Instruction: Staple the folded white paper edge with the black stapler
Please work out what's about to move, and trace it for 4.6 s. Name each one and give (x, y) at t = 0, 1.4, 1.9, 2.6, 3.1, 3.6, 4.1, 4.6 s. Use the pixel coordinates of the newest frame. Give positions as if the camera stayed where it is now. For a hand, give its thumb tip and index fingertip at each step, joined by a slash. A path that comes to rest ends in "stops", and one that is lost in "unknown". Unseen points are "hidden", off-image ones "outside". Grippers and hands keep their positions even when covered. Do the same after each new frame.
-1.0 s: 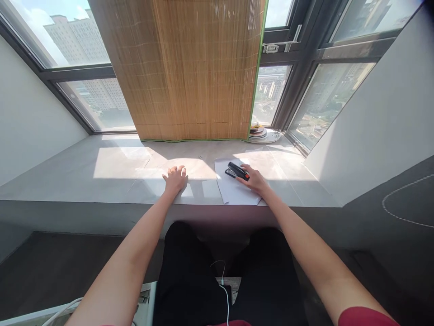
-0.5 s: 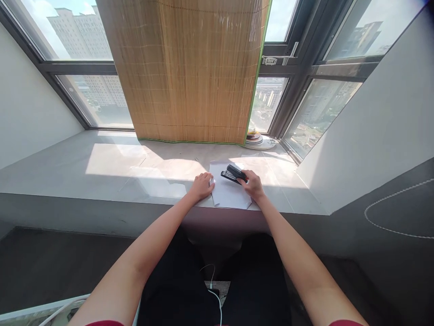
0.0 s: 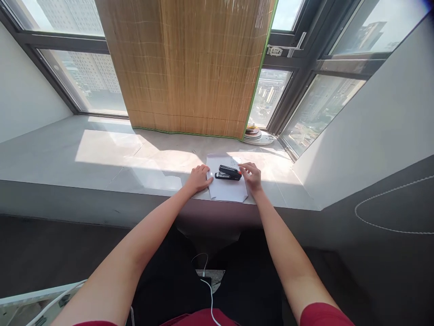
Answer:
black stapler with orange button: (229, 173) (210, 176) (217, 172) (223, 172) (227, 174) stops
small silver staple strip: hidden hidden (196, 179) (201, 176) (209, 174) (228, 166) (242, 160) (252, 155)
left hand: (212, 178)/(211, 173) (191, 166)/(202, 158) (191, 168)/(199, 159) (193, 162)/(206, 156) (204, 155)/(219, 157) (193, 161)/(197, 159) (196, 159)/(199, 156) (194, 161)/(199, 154)
right hand: (239, 168)/(237, 168) (216, 184)/(205, 177) (225, 178)/(214, 172) (215, 169)/(215, 169) (209, 173)/(209, 173) (262, 165)/(262, 167) (253, 155)/(251, 156) (254, 168)/(251, 165)

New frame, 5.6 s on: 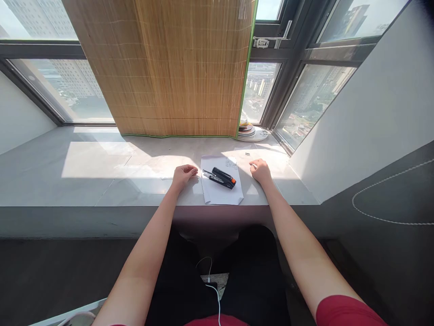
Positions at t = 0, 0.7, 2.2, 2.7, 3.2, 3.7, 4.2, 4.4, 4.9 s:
left hand: (195, 168)/(195, 169) (201, 171)/(202, 171) (201, 169)/(202, 166) (211, 175)/(214, 175) (212, 180)/(212, 177) (213, 179)/(213, 178) (214, 181)/(214, 179) stops
right hand: (253, 167)/(249, 164) (253, 167)/(249, 164) (251, 165)/(247, 164) (224, 182)/(221, 172) (226, 182)/(222, 172) (230, 177)/(228, 170) stops

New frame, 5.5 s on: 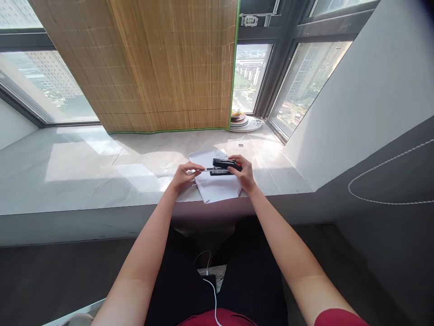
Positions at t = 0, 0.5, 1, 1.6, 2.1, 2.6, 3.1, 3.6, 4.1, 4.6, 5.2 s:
black stapler with orange button: (225, 167) (215, 180) (244, 157) (248, 148) (243, 156) (240, 156) (238, 156) (235, 158) (244, 152) (235, 151) (220, 161)
left hand: (203, 172)/(205, 170) (209, 184)/(207, 171) (199, 153)/(201, 152) (207, 149)/(205, 152) (208, 151)/(208, 151) (223, 169)/(224, 162) (224, 168)/(225, 160) (225, 171)/(231, 165) (223, 170)/(231, 164) (191, 131)/(197, 143) (177, 129)/(181, 145)
right hand: (227, 167)/(227, 161) (217, 184)/(213, 175) (242, 157)/(246, 152) (244, 149)/(246, 143) (240, 157)/(238, 151) (237, 155)/(229, 148) (235, 156)/(226, 149) (234, 158)/(223, 153) (242, 151)/(237, 143) (229, 151)/(231, 146) (251, 155)/(256, 164)

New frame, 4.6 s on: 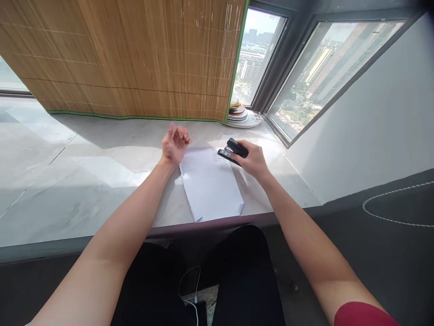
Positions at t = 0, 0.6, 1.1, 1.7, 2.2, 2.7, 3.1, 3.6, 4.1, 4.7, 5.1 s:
black stapler with orange button: (233, 151) (214, 162) (214, 161) (245, 165) (245, 165) (178, 166) (176, 167) (176, 167) (213, 160) (217, 157) (219, 156)
folded white paper: (210, 183) (210, 183) (210, 183) (210, 183) (210, 183) (172, 190) (173, 189) (173, 189) (210, 183) stops
left hand: (179, 121)/(186, 139) (157, 116)/(163, 139) (163, 117)/(163, 139) (169, 120)/(166, 140) (166, 120)/(163, 140) (59, 125)/(101, 144) (68, 121)/(103, 136) (74, 120)/(106, 136) (132, 111)/(140, 132) (178, 140)/(179, 138) (203, 159)/(206, 159)
right hand: (229, 152)/(230, 145) (252, 156)/(257, 168) (213, 167)/(214, 161) (268, 157)/(272, 171) (229, 149)/(232, 141) (167, 152)/(173, 140) (226, 142)/(229, 151) (193, 158)/(192, 157) (212, 170)/(213, 163) (216, 167)/(218, 156) (220, 162)/(220, 154)

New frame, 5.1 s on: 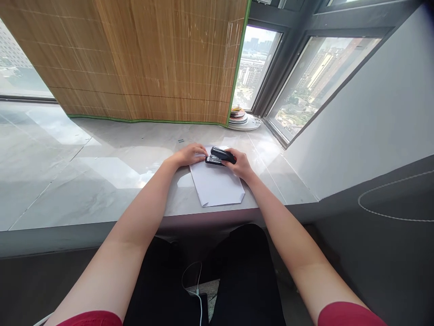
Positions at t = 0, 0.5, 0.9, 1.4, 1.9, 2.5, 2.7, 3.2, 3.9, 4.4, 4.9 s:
black stapler with orange button: (221, 157) (219, 160) (219, 160) (219, 160) (227, 149) (223, 151) (227, 150) (219, 162) stops
small silver staple strip: (180, 141) (180, 141) (180, 141) (180, 141) (180, 141) (180, 141) (180, 141) (180, 141) (180, 141) (181, 140) (185, 131)
small silver staple strip: hidden hidden hidden hidden hidden (203, 145) (199, 145) (207, 140) (214, 150) (229, 145) (242, 141)
left hand: (207, 158)/(209, 158) (204, 156)/(208, 156) (204, 156)/(208, 155) (204, 156)/(207, 156) (202, 140)/(202, 144) (203, 134)/(206, 145) (199, 134)/(201, 139) (211, 138)/(209, 141) (218, 149)/(213, 148) (185, 143)/(186, 143) (189, 133)/(189, 131)
right hand: (222, 162)/(222, 154) (238, 146)/(234, 159) (236, 153)/(244, 161) (228, 152)/(228, 157) (229, 153)/(228, 147) (230, 154)/(222, 151) (228, 153)/(228, 148) (220, 161)/(220, 157) (222, 158)/(217, 153) (245, 153)/(241, 150) unknown

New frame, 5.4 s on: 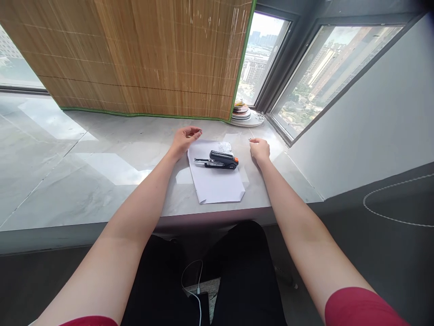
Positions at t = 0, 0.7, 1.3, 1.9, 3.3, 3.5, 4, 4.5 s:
black stapler with orange button: (221, 160) (229, 151) (228, 153) (228, 154) (249, 141) (249, 148) (244, 151) (240, 151)
left hand: (203, 134)/(202, 132) (212, 147)/(211, 144) (215, 154)/(214, 151) (217, 154)/(215, 152) (208, 146)/(209, 142) (201, 142)/(205, 144) (201, 138)/(202, 140) (223, 164)/(229, 160)
right hand: (253, 145)/(251, 143) (227, 155)/(227, 147) (226, 156)/(226, 149) (226, 156)/(227, 149) (252, 143)/(250, 136) (253, 146)/(251, 141) (244, 151)/(241, 145) (238, 149)/(233, 143)

